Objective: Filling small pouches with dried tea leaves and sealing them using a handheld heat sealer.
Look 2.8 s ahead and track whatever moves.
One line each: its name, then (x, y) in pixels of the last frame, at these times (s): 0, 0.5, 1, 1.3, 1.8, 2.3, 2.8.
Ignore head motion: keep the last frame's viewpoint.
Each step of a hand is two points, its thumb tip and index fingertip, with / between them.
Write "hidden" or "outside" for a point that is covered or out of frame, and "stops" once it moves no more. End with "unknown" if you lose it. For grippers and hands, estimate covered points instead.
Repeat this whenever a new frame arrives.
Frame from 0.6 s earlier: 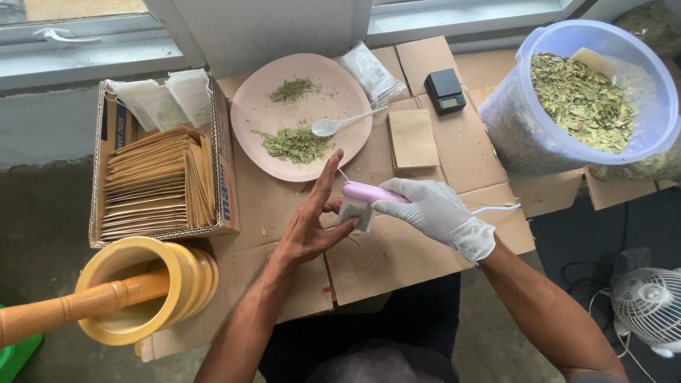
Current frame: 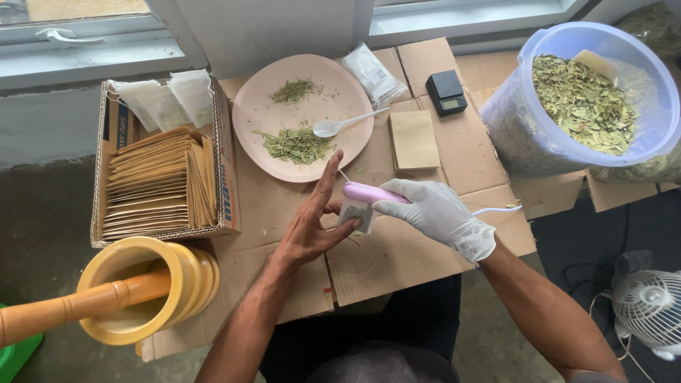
left hand: (357, 221)/(335, 156) (356, 218)/(335, 155) (350, 214)/(330, 153) stops
right hand: (373, 205)/(375, 193) (368, 203)/(370, 189) (361, 196)/(363, 183) stops

